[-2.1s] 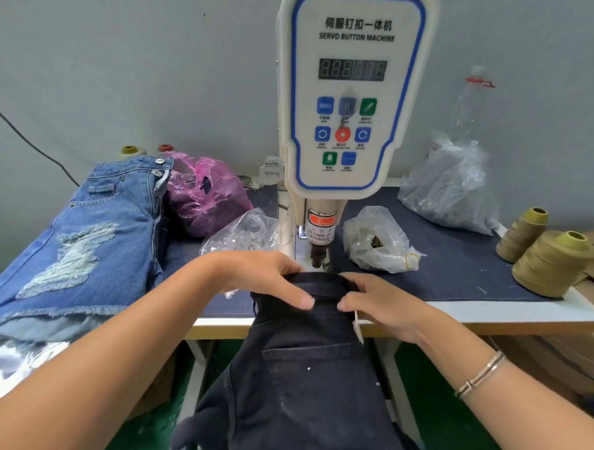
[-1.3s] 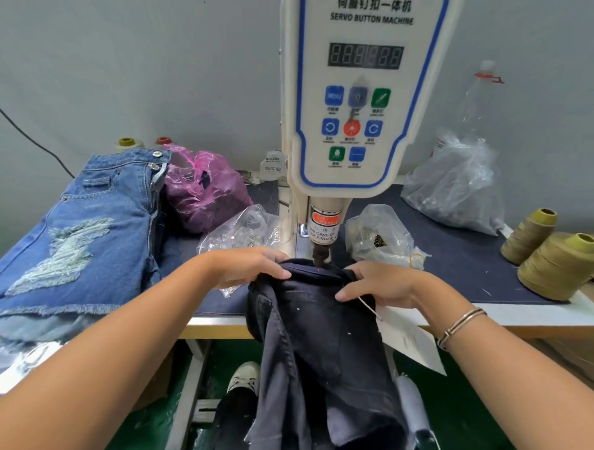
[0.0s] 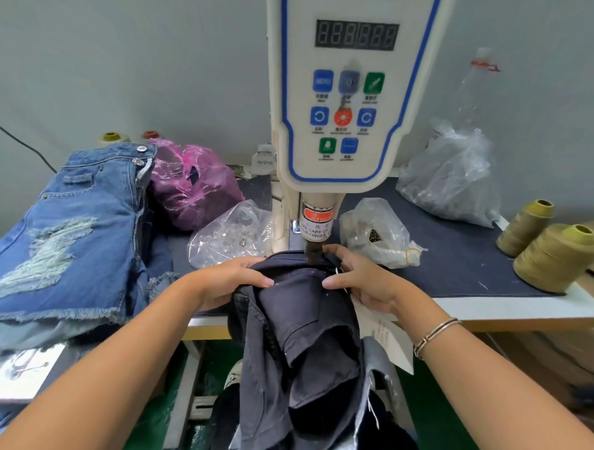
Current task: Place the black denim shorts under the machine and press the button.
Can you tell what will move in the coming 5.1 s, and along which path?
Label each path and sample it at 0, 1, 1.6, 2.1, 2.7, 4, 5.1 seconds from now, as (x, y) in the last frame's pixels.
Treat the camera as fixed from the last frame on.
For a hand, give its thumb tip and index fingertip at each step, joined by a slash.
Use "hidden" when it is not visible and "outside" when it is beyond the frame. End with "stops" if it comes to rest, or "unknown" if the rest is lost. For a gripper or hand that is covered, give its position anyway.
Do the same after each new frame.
black denim shorts: (302, 353) (300, 355) (298, 353) (298, 353) (291, 349) (266, 357) (265, 355)
left hand: (273, 286)/(289, 274) (268, 288)/(291, 271) (269, 287)/(291, 271) (270, 287)/(292, 272) (276, 286)/(292, 271) (271, 286)/(249, 290) (266, 281)/(249, 285)
right hand: (322, 285)/(310, 252) (322, 254)/(314, 257) (322, 253)/(315, 254) (321, 253)/(313, 254) (390, 215)/(377, 225) (369, 229)/(370, 236) (377, 253)/(382, 241)

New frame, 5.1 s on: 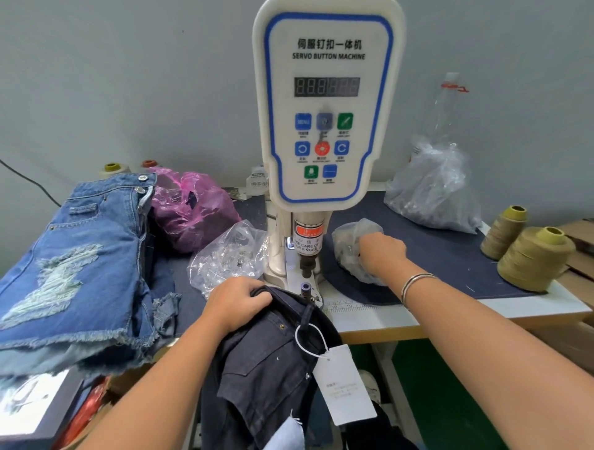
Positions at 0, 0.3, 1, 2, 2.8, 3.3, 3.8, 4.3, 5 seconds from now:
black denim shorts: (267, 369) (268, 370) (269, 371) (266, 370) (264, 376) (263, 375) (260, 386) (263, 377) (265, 370)
small brass rivet cap: hidden hidden hidden (365, 245) (308, 278) (307, 278) hidden hidden hidden
right hand: (369, 264)/(374, 253) (366, 260)/(372, 252) (371, 256)/(370, 254) (365, 240)/(362, 244) (305, 281)/(304, 285) (307, 282)/(313, 281) (242, 273)/(230, 270) (253, 261)/(248, 259) (250, 258)/(241, 257)

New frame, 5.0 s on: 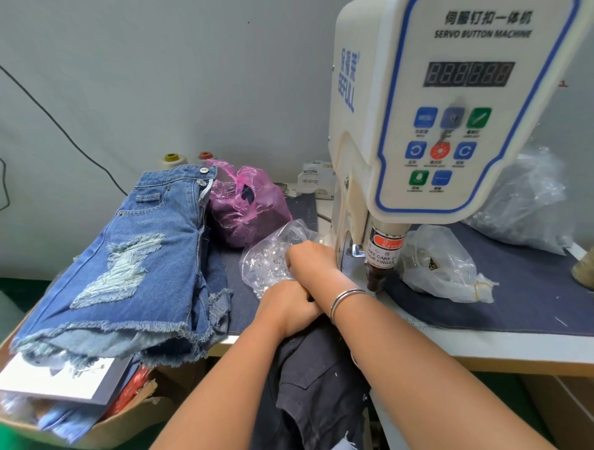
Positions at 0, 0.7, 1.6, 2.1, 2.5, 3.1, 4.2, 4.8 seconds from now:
black denim shorts: (317, 382) (315, 383) (316, 382) (317, 381) (317, 383) (318, 383) (385, 400) (380, 393)
small silver rivet tack: hidden hidden (385, 301) (370, 293) (367, 297) (369, 298) hidden hidden
left hand: (322, 300)/(304, 308) (326, 302)/(298, 309) (321, 303)/(323, 311) (319, 303)/(313, 309) (319, 302)/(318, 310) (320, 301)/(314, 310) (373, 343)/(350, 343) (358, 312)/(362, 316)
right hand: (302, 259)/(292, 257) (299, 256)/(294, 253) (386, 303)/(383, 299) (371, 297)/(367, 290) (371, 302)/(366, 295) (386, 298)/(379, 290) (422, 345)/(384, 325) (396, 308)/(381, 311)

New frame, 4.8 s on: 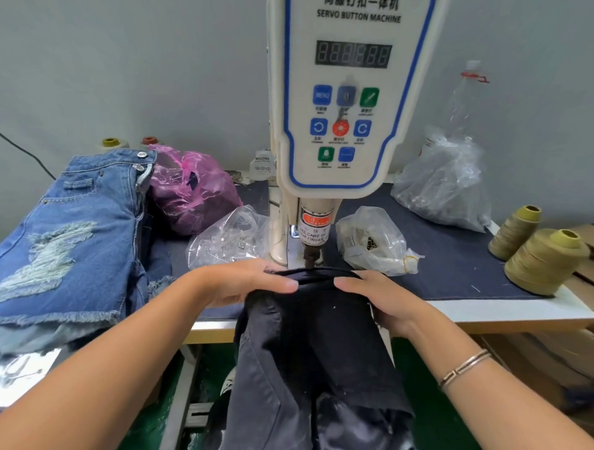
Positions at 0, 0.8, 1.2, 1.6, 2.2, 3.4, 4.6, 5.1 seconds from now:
black denim shorts: (316, 362) (326, 351) (324, 350) (324, 350) (325, 351) (325, 353) (321, 347) (271, 353)
small brass rivet cap: hidden hidden hidden hidden hidden hidden (300, 286) (268, 307)
left hand: (296, 289)/(302, 293) (290, 279)/(298, 264) (296, 277)/(305, 261) (294, 279)/(298, 259) (296, 278)/(297, 254) (295, 275)/(296, 256) (286, 282)/(303, 261) (263, 286)/(284, 276)
right hand: (331, 284)/(320, 287) (326, 283)/(319, 277) (333, 282)/(323, 272) (331, 281)/(325, 269) (341, 276)/(341, 259) (342, 273)/(341, 260) (338, 276)/(332, 269) (382, 232)/(375, 240)

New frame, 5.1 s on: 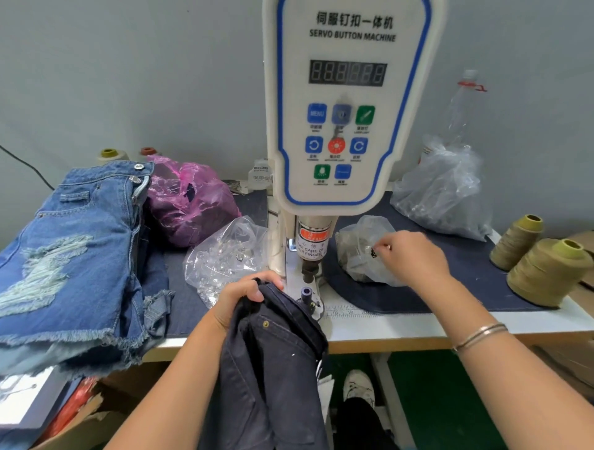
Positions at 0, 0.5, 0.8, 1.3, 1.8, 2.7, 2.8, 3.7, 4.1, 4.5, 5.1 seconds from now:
black denim shorts: (269, 371) (270, 369) (270, 369) (271, 372) (268, 367) (267, 368) (266, 367) (259, 368) (256, 368) (262, 366) (261, 366)
small brass rivet cap: (265, 323) (264, 322) (264, 320) (264, 320) (263, 319) (264, 318) (264, 317) (264, 316) (265, 316) (269, 312) (269, 311)
small brass rivet cap: hidden hidden hidden (368, 253) (312, 284) (309, 282) (309, 282) hidden hidden hidden hidden
right hand: (382, 243)/(375, 251) (372, 265)/(370, 262) (369, 267)/(368, 261) (370, 250)/(371, 255) (311, 284)/(314, 298) (308, 283)/(303, 289) (312, 284)/(305, 289) (241, 276)/(222, 281) (254, 252)/(251, 246) (247, 252)/(238, 251) (246, 251)/(244, 252)

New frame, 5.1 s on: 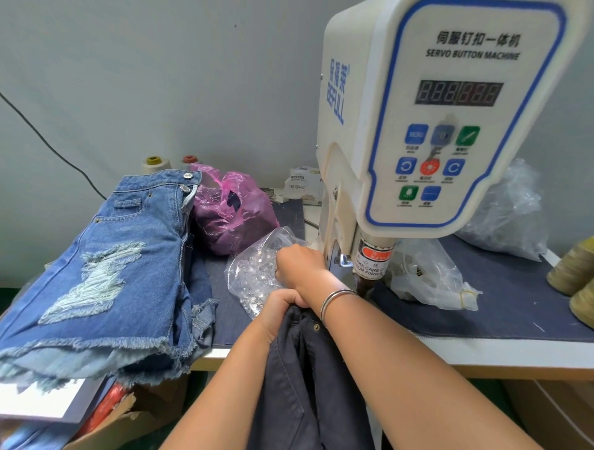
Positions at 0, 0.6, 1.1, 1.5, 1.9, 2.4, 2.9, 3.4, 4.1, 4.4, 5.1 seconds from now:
black denim shorts: (309, 385) (309, 386) (310, 387) (309, 385) (308, 385) (309, 384) (305, 394) (305, 392) (304, 389) (300, 394) (307, 394)
small brass rivet cap: (316, 327) (317, 328) (318, 328) (317, 327) (317, 327) (318, 327) (307, 334) (298, 332) stops
small silver rivet tack: hidden hidden hidden hidden hidden hidden (271, 255) (290, 271) (292, 271) (291, 285) (356, 305)
left hand: (307, 310)/(319, 309) (306, 310)/(319, 309) (306, 310)/(317, 307) (304, 307)/(315, 306) (304, 308)/(315, 305) (303, 307)/(315, 305) (296, 281)/(302, 287) (286, 268)/(303, 275) (291, 268)/(314, 276) (286, 267)/(302, 283) (297, 274)/(303, 286)
right hand: (287, 262)/(284, 263) (280, 268)/(282, 271) (277, 269)/(267, 273) (274, 270)/(267, 269) (275, 268)/(268, 272) (274, 267)/(273, 268) (273, 257)/(271, 259) (294, 273)/(293, 278) (290, 273)/(292, 283) (294, 289)/(295, 296) (355, 305)/(367, 311)

